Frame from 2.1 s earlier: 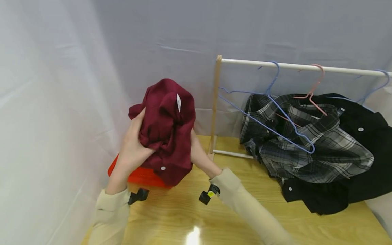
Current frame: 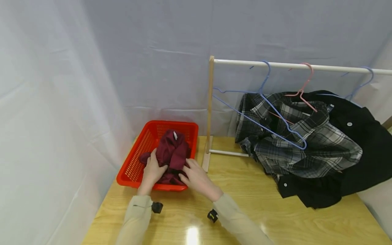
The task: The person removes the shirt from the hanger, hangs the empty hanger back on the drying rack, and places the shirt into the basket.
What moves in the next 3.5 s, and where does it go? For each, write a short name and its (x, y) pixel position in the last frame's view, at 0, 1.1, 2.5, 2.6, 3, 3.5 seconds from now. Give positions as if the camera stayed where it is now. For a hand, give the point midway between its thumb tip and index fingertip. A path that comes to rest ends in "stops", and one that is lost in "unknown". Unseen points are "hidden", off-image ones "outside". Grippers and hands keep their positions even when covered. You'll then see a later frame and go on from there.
left hand: (157, 155) (175, 165) (237, 167) (243, 164) (261, 143) (268, 127)
right hand: (175, 169) (187, 167) (323, 120) (323, 120) (320, 124) (315, 126)

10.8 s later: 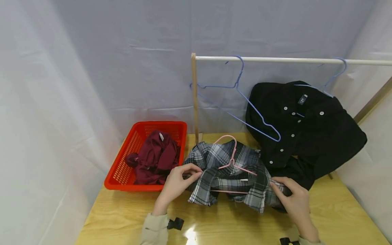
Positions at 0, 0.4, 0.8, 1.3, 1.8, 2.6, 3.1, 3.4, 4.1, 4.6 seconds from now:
grey plaid shirt: (230, 175) (227, 176) (227, 178) (227, 176) (227, 176) (227, 176) (227, 178) (227, 178) (224, 181) (219, 183)
pink wire hanger: (232, 174) (222, 169) (222, 169) (222, 167) (224, 167) (221, 173) (218, 170) (218, 170) (210, 167) (212, 165)
left hand: (197, 172) (189, 170) (190, 171) (188, 171) (190, 171) (196, 173) (193, 167) (193, 166) (188, 162) (190, 161)
right hand: (263, 180) (257, 171) (235, 166) (255, 168) (258, 166) (268, 167) (270, 169) (272, 176) (259, 176) (237, 178)

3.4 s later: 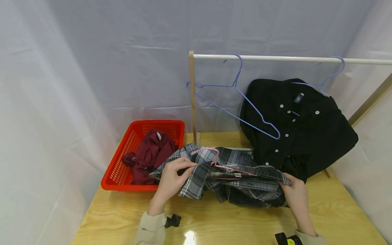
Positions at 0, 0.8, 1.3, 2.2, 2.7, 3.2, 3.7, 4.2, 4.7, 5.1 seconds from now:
grey plaid shirt: (225, 177) (222, 180) (217, 182) (220, 182) stops
pink wire hanger: (217, 169) (209, 167) (211, 164) (210, 163) (214, 166) (216, 168) (240, 163) (259, 162) (273, 161) (284, 154)
right hand: (270, 174) (258, 174) (235, 177) (285, 156) (245, 167) (248, 167) (274, 164) (296, 167) (310, 169) (325, 164)

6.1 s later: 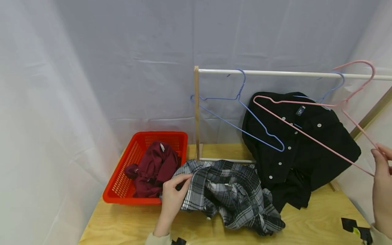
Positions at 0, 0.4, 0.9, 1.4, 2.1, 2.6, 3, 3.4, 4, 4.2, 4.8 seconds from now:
grey plaid shirt: (226, 194) (226, 194) (227, 193) (227, 193) (227, 193) (227, 193) (227, 193) (227, 196) (227, 204) (223, 205) (223, 205)
pink wire hanger: (335, 121) (306, 112) (288, 113) (287, 112) stops
left hand: (189, 175) (189, 175) (189, 175) (188, 175) (188, 174) (191, 170) (203, 175) (204, 182) (214, 188) (207, 184) (198, 190)
right hand: (365, 145) (335, 129) (310, 127) (307, 132) (297, 145) (240, 175) (235, 182) (232, 185) (228, 191) (222, 187) (221, 188)

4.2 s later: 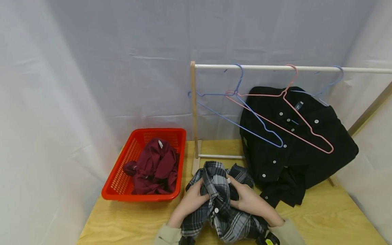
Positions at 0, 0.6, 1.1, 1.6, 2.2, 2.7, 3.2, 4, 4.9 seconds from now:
grey plaid shirt: (222, 201) (221, 201) (221, 202) (222, 203) (210, 191) (172, 171) (141, 162) (150, 161) (151, 162)
left hand: (206, 181) (196, 186) (196, 197) (207, 196) (198, 186) (164, 172) (123, 159) unknown
right hand: (220, 183) (219, 185) (233, 201) unknown

